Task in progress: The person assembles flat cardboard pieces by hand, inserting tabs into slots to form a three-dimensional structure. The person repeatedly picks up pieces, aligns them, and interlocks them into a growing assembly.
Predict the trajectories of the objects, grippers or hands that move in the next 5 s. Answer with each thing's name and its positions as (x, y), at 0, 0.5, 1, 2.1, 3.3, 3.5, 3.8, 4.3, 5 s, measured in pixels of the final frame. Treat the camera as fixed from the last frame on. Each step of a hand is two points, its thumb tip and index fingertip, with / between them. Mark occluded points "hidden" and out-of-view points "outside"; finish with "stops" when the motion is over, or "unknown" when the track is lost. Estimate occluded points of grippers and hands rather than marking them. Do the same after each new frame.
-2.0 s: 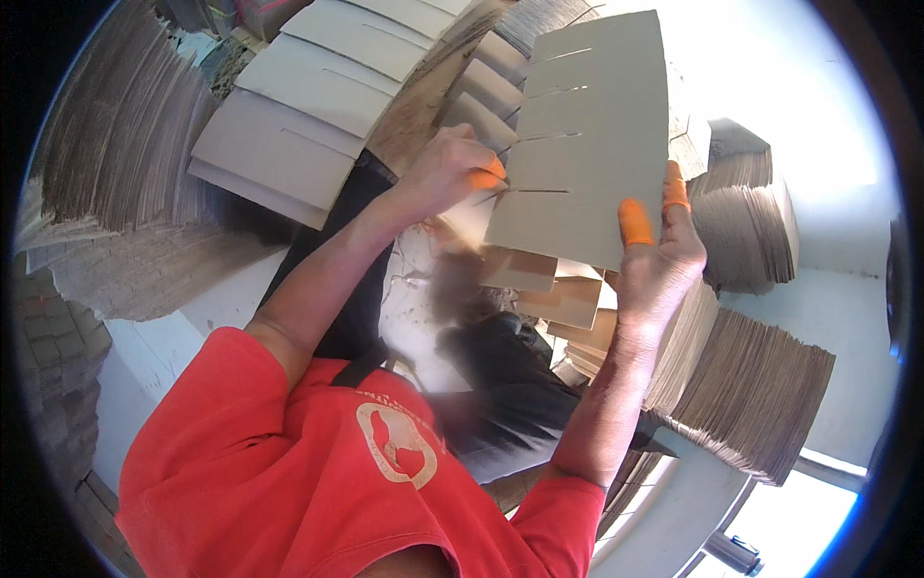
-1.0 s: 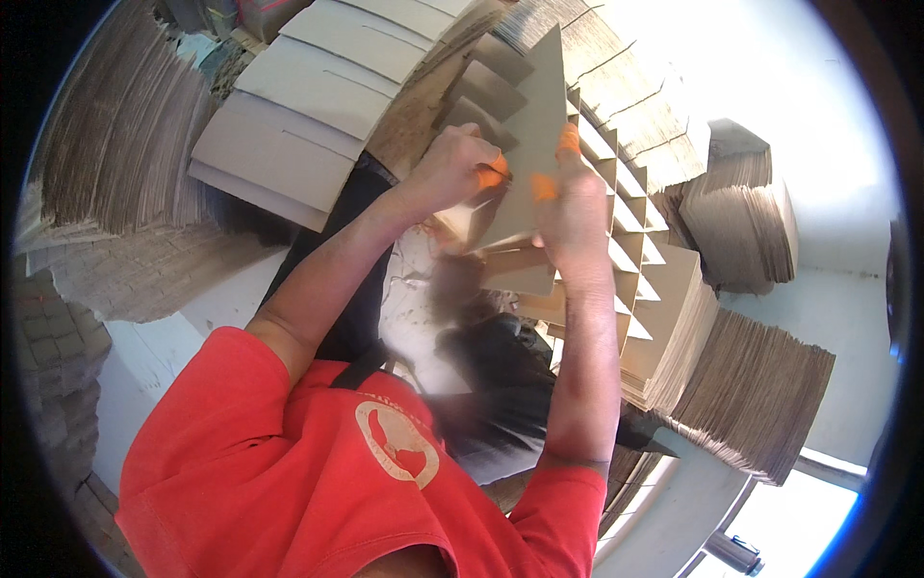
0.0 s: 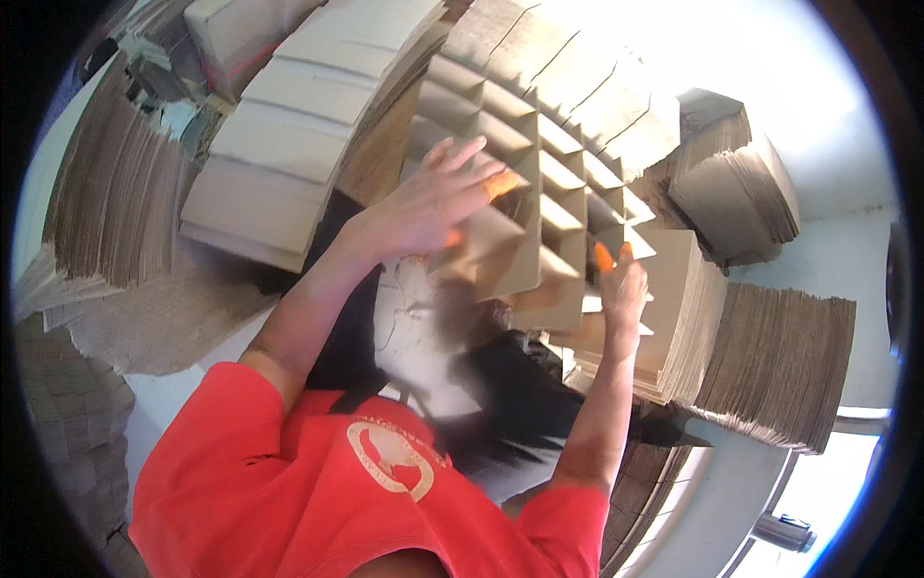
cardboard divider grid: (527, 195) (515, 192) (539, 213) (692, 172) (301, 75) stops
short slotted cardboard piece: (528, 210) (505, 196) (501, 216) hidden hidden hidden hidden hidden hidden
short slotted cardboard piece: hidden (650, 302) (650, 302) (650, 302) (650, 302) (650, 302) (637, 296) (725, 272) (724, 200)
long slotted cardboard strip: hidden hidden hidden hidden hidden hidden hidden (588, 51) (607, 61)
left hand: (467, 228)/(507, 190) outside (520, 305)/(595, 262) (602, 92)/(606, 80) (390, 92)/(378, 48) (372, 86)/(381, 34) (455, 80)/(449, 41) (603, 94)/(612, 69) (628, 84)/(631, 82)
right hand: (606, 247)/(623, 252) (593, 258)/(613, 244) (607, 273)/(624, 257) (723, 436)/(751, 409) (638, 297)/(640, 287) (664, 314)/(668, 305) (663, 330)/(690, 326) (709, 337)/(710, 341) (700, 278)/(702, 253)

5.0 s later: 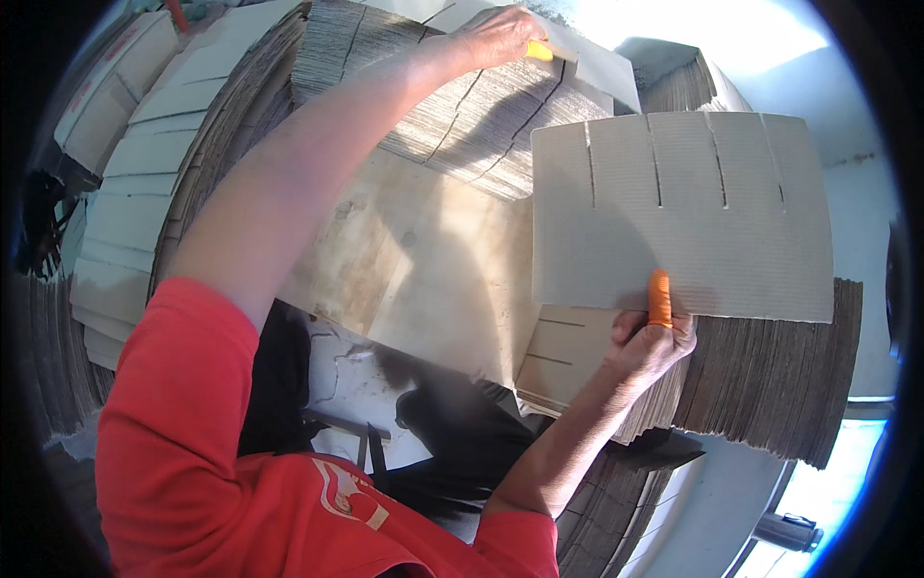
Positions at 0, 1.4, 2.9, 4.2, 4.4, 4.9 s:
short slotted cardboard piece: (681, 217) (652, 171) (661, 203) (641, 197) (636, 189) (632, 191)
long slotted cardboard strip: (498, 29) (423, 228) (409, 297) hidden hidden hidden
long slotted cardboard strip: hidden (487, 28) (406, 166) (421, 233) (417, 230) (416, 257)
long slotted cardboard strip: hidden hidden hidden (433, 50) (423, 52) (416, 97)
left hand: (533, 52)/(537, 48) (505, 54)/(504, 36) (507, 236)/(506, 230) (516, 95)/(519, 87) (507, 87)/(523, 74) (519, 178)/(549, 158)
right hand: (656, 310)/(657, 278) (583, 290)/(579, 274) (632, 292)/(613, 282) (602, 294)/(593, 286) (597, 296)/(591, 280) (593, 289)/(586, 285)

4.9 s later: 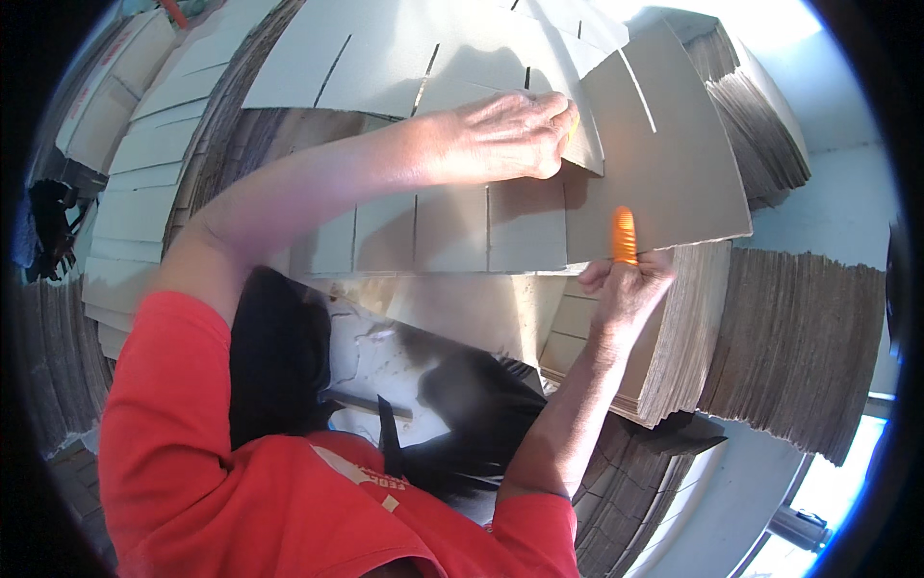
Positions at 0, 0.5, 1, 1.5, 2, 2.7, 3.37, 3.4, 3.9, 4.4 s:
short slotted cardboard piece: (661, 159) (647, 177) (631, 167) (642, 174) (652, 165) (567, 265) (549, 282) stops
long slotted cardboard strip: (426, 65) (463, 227) (447, 203) (455, 209) hidden hidden hidden hidden hidden hidden
long slotted cardboard strip: hidden hidden (494, 14) (443, 33) (450, 145) hidden hidden hidden hidden hidden
cardboard divider grid: hidden hidden hidden hidden hidden (441, 208) (434, 224) (435, 224) (441, 216) (427, 233)
short slotted cardboard piece: hidden hidden hidden hidden hidden hidden (625, 306) (625, 306) (624, 292) (737, 271)
left hand: (539, 147)/(571, 124) (580, 147)/(568, 74) (522, 42)/(537, 16) (543, 79)/(550, 68) (566, 224)/(571, 206) (425, 184)/(426, 143) (465, 200)/(494, 134) (457, 194)/(481, 141) (420, 187)/(417, 186) (444, 256)/(454, 215)
right hand: (620, 264)/(613, 259) (609, 277)/(617, 235) (594, 276)/(604, 236) (601, 272)/(610, 252) (602, 246)/(684, 215) (600, 183)/(613, 145) (618, 350)/(647, 334) (627, 347)/(656, 334) (646, 329)/(669, 321) (731, 337)/(750, 337)

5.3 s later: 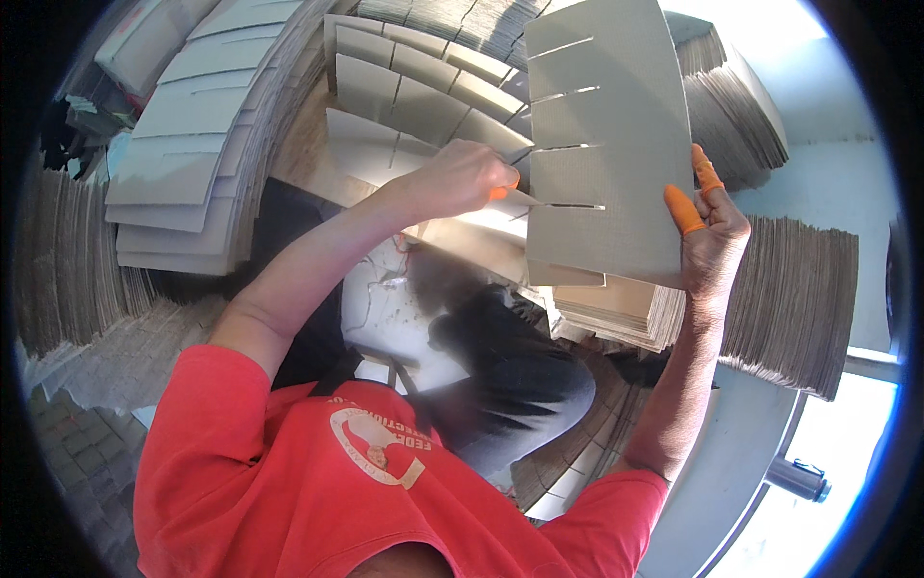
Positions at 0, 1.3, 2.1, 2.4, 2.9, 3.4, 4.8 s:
cardboard divider grid: (440, 130) (433, 134) (443, 144) (470, 143) (497, 144) (491, 149) (419, 129)
short slotted cardboard piece: (606, 144) (586, 140) (553, 143) (530, 161) (538, 186) (538, 186) hidden
short slotted cardboard piece: hidden hidden hidden (635, 214) (637, 235) (643, 230) (540, 90)
left hand: (484, 185)/(497, 186) (462, 81)/(463, 86) (462, 79)/(457, 78) (467, 78)/(464, 76) (454, 114)/(468, 72) (449, 141)/(459, 110) (462, 155)/(472, 154)
right hand: (666, 195)/(690, 150) (651, 195)/(671, 149) (602, 188)/(606, 161) (544, 196)/(549, 186) (652, 275)/(673, 264) (674, 266)/(674, 272) (625, 136)/(645, 99)

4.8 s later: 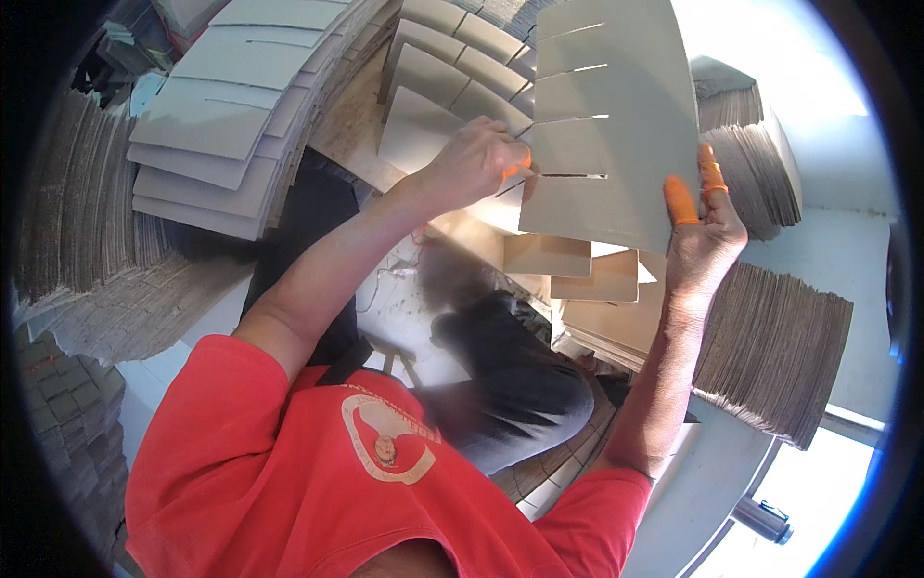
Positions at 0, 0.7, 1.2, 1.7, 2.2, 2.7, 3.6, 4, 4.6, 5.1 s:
cardboard divider grid: (476, 130) (481, 137) (507, 148) (528, 154) (537, 162) (534, 161) (455, 148) (450, 154) (477, 152) (496, 148)
short slotted cardboard piece: (609, 123) (560, 125) (539, 133) (532, 185) (529, 190) hidden hidden hidden hidden hidden
short slotted cardboard piece: hidden hidden hidden (658, 287) (648, 265) (687, 268) (569, 97) (528, 92) (487, 107) (472, 110)
left hand: (513, 164)/(522, 165) (518, 161)/(523, 160) (520, 164)/(523, 164) (509, 173)/(522, 157) (544, 183)/(544, 175) (544, 184)/(543, 186) (443, 153)/(447, 151) (441, 149)/(450, 147) stops
right hand: (672, 181)/(695, 151) (602, 167)/(611, 149) (551, 183)/(551, 130) (631, 233)/(641, 207) (651, 312)/(671, 308) (690, 309)/(704, 307) (655, 145)/(680, 104) (598, 142)/(613, 110) (532, 154)/(545, 101) (518, 145)/(501, 97)

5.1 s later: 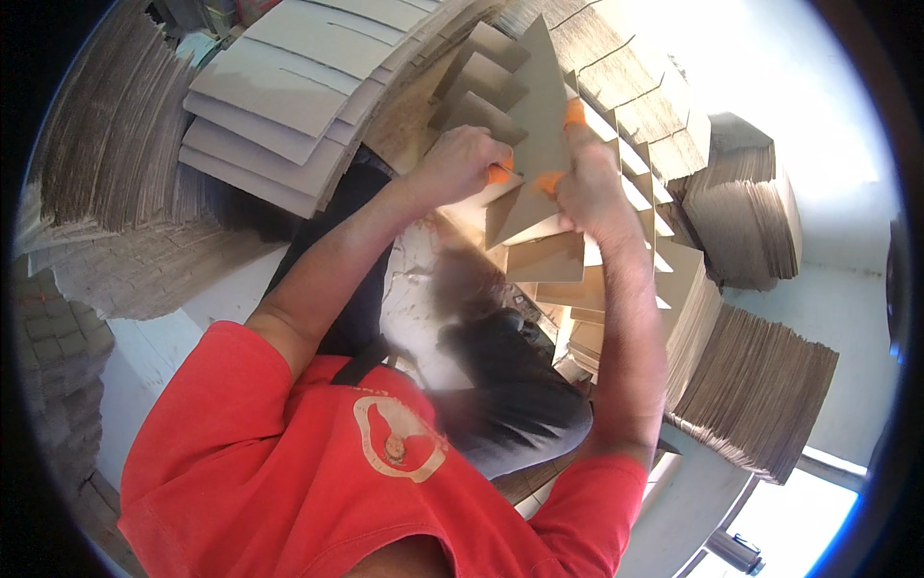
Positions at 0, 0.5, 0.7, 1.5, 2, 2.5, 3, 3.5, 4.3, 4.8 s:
cardboard divider grid: (541, 173) (555, 174) (557, 170) (737, 192) outside outside (366, 1) stops
short slotted cardboard piece: (537, 137) (512, 164) hidden hidden hidden hidden hidden hidden hidden hidden
short slotted cardboard piece: hidden hidden hidden (673, 322) (642, 301) (655, 305) (749, 247) (729, 239) (747, 236) (725, 217)
long slotted cardboard strip: hidden hidden hidden hidden hidden hidden (639, 47) (655, 73) (586, 136) (571, 186)
left hand: (489, 166)/(502, 164) (494, 166)/(498, 160) (506, 171)/(548, 152) (627, 62)/(626, 37) outside (476, 2)/outside (655, 91)/(662, 74) (674, 99)/(680, 97) (612, 238)/(632, 226) (649, 92)/(657, 76)
right hand: (566, 174)/(556, 128) (534, 193)/(550, 175) (630, 210)/(643, 220) (759, 520)/(772, 511) (651, 330)/(669, 327) (664, 336)/(673, 339) (712, 312)/(722, 313) (691, 299)/(697, 287) (677, 281)/(680, 263) (661, 273)/(665, 254)

